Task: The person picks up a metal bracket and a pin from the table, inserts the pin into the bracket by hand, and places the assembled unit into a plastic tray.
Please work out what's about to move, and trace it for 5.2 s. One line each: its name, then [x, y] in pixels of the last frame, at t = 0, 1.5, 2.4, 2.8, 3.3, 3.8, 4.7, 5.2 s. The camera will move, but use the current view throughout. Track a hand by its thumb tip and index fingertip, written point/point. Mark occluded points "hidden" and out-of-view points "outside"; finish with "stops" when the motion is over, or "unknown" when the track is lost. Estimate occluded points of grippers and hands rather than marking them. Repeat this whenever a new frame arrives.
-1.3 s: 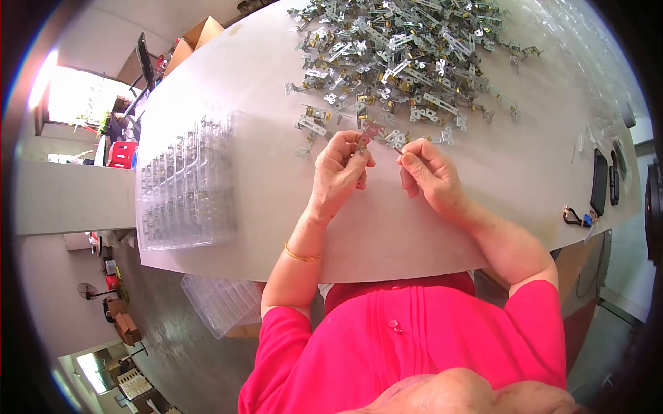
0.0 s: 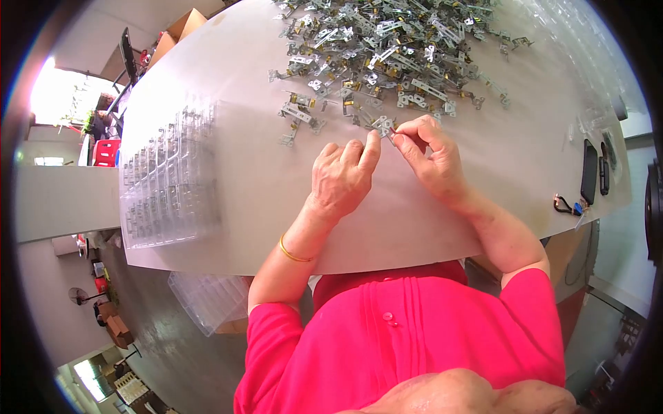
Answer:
silver metal bracket: [375, 135] [371, 137] [368, 155] [377, 128] [352, 157] [364, 144] [379, 155] [365, 143]
thin metal pin: [394, 132] [392, 131] [391, 140] [410, 115] [386, 143] [383, 145] [387, 149] [388, 138]
left hand: [364, 154]/[375, 135] [355, 148]/[367, 131] [370, 168]/[374, 145] [371, 153]/[367, 111] [351, 135]/[363, 154] [363, 141]/[365, 160] [381, 161]/[370, 163] [360, 137]/[366, 162]
right hand: [399, 140]/[399, 137] [406, 129]/[393, 133] [394, 154]/[399, 153] [420, 120]/[409, 125] [395, 150]/[393, 153] [392, 157]/[396, 158] [393, 152]/[393, 145] [395, 147]/[394, 148]

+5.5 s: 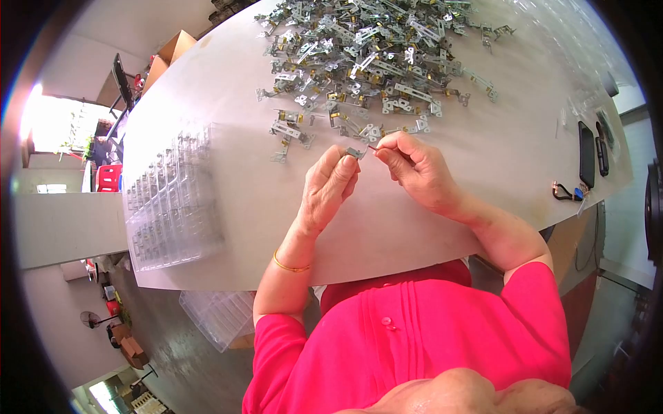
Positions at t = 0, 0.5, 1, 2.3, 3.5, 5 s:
silver metal bracket: [352, 155] [369, 169] [367, 167] [357, 153] [335, 186] [319, 199]
left hand: [348, 154]/[351, 174] [373, 175]/[362, 177] [371, 172]/[360, 170] [360, 162]/[352, 148] [334, 196]/[324, 195] [304, 211]/[291, 203]

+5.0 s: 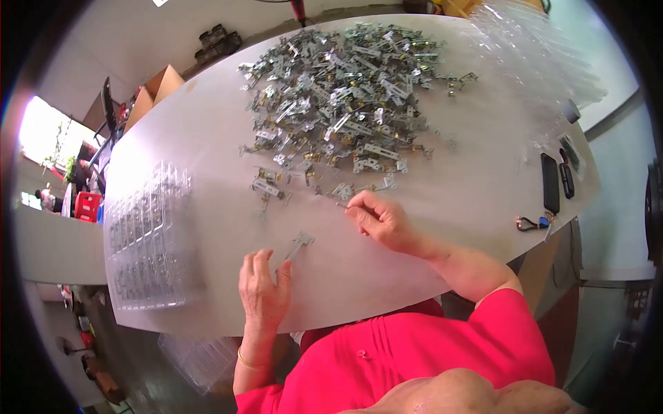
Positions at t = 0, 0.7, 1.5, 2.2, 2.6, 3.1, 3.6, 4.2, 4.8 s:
clear plastic tray: [202, 354] [202, 354] [203, 350] [190, 378] [159, 390] [108, 286] [138, 245] stops
left hand: [283, 264]/[272, 256] [152, 347]/[149, 345] [216, 347]/[213, 351] [209, 377]/[209, 379] [181, 392]/[183, 395] [129, 306]/[131, 309] [141, 275]/[141, 278] stops

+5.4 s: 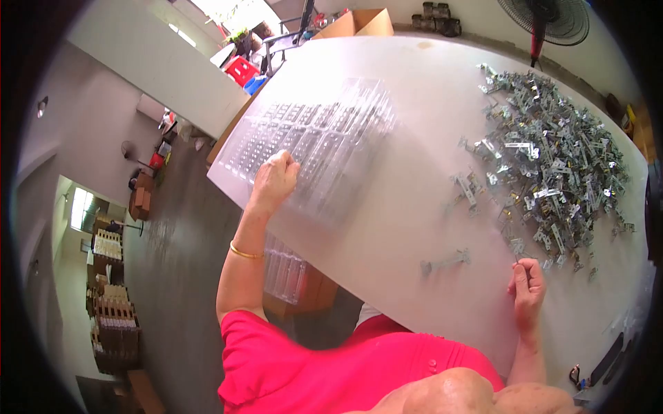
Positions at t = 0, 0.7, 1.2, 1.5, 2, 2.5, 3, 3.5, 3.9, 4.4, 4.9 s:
silver metal bracket: [445, 263] [445, 263] [445, 263] [445, 263] [445, 263] [445, 263] [447, 258] [507, 193] [493, 209] [481, 223] [466, 130]
thin metal pin: [517, 260] [519, 257] [521, 255] [521, 255] [521, 254] [517, 255] [518, 261] [536, 260] [584, 254] [597, 234] [539, 162]
clear plastic tray: [309, 140] [306, 144] [316, 141] [322, 144] [314, 146] [308, 139] stops
left hand: [295, 164]/[290, 166] [219, 158]/[217, 160] [213, 156]/[216, 160] [222, 159]/[227, 162] [220, 161]/[225, 168] [346, 244]/[347, 226] [452, 267]/[453, 254] [503, 184]/[502, 193] [500, 186]/[503, 199] [493, 205]/[495, 217] [462, 110]/[474, 120]
right hand: [519, 266]/[515, 269] [521, 265]/[517, 268] [523, 261]/[519, 263] [523, 260]/[520, 262] [521, 261]/[519, 262] [518, 263]/[514, 263] [519, 267]/[516, 270] [542, 241]/[535, 240] [558, 254]/[535, 277] [563, 243]/[558, 255] [537, 174]/[542, 166]

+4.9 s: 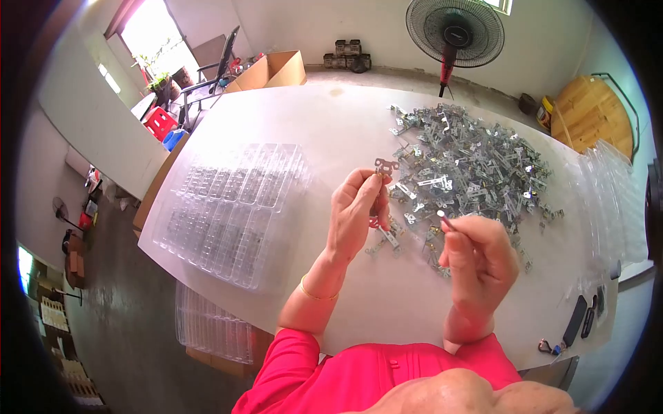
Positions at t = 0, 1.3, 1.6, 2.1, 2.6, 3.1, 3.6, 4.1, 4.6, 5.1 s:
silver metal bracket: [380, 189] [401, 203] [402, 206] [371, 197] [382, 197] [397, 212] [405, 220] [409, 224] [401, 217] [405, 215]
thin metal pin: [449, 224] [412, 204] [413, 204] [411, 199] [408, 198] [419, 204] [430, 198] [442, 191] [414, 232] [401, 232]
left hand: [375, 175]/[387, 181] [388, 209]/[393, 200] [389, 214]/[397, 204] [362, 187]/[373, 193] [368, 195]/[374, 196] [380, 211]/[388, 202] [383, 222]/[387, 209] [400, 233]/[400, 224] [383, 214]/[381, 209] [388, 221]/[387, 221]
right hand: [448, 234]/[451, 226] [416, 215]/[418, 202] [418, 211]/[419, 206] [421, 209]/[423, 207] [417, 210]/[419, 208] [424, 213]/[417, 196] [429, 210]/[414, 211] [441, 200]/[434, 204] [415, 238]/[420, 240] [407, 241]/[408, 240]

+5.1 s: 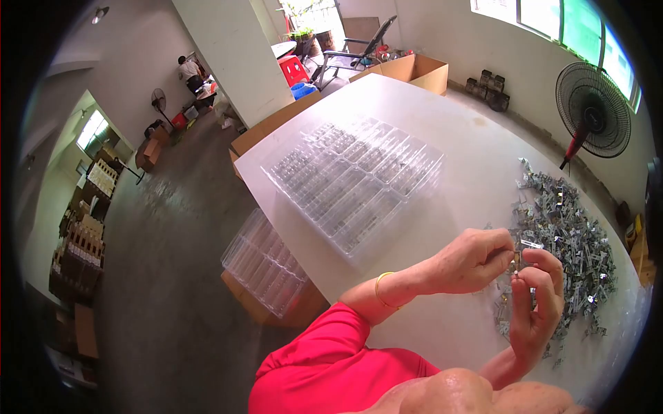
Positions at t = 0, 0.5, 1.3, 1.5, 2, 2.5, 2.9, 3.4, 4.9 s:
silver metal bracket: [517, 259] [522, 260] [528, 245] [512, 235] [494, 237] [513, 242] [514, 249] [518, 251] [505, 264]
thin metal pin: [517, 270] [527, 266] [563, 251] [544, 247] [520, 242] [517, 244] [518, 251] hidden hidden
left hand: [507, 257]/[505, 257] [516, 250]/[512, 256] [512, 252]/[533, 213] [505, 246]/[524, 213] [500, 212]/[513, 220] [507, 241]/[514, 230] [510, 258]/[520, 225] [509, 269]/[526, 227] [505, 275]/[523, 209]
right hand: [517, 279]/[519, 278] [529, 272]/[528, 273] [564, 257]/[552, 258] [544, 256]/[537, 256] [523, 254]/[524, 252] [523, 255]/[528, 251] [522, 258]/[524, 246] [520, 259]/[522, 256] [521, 258]/[513, 251]

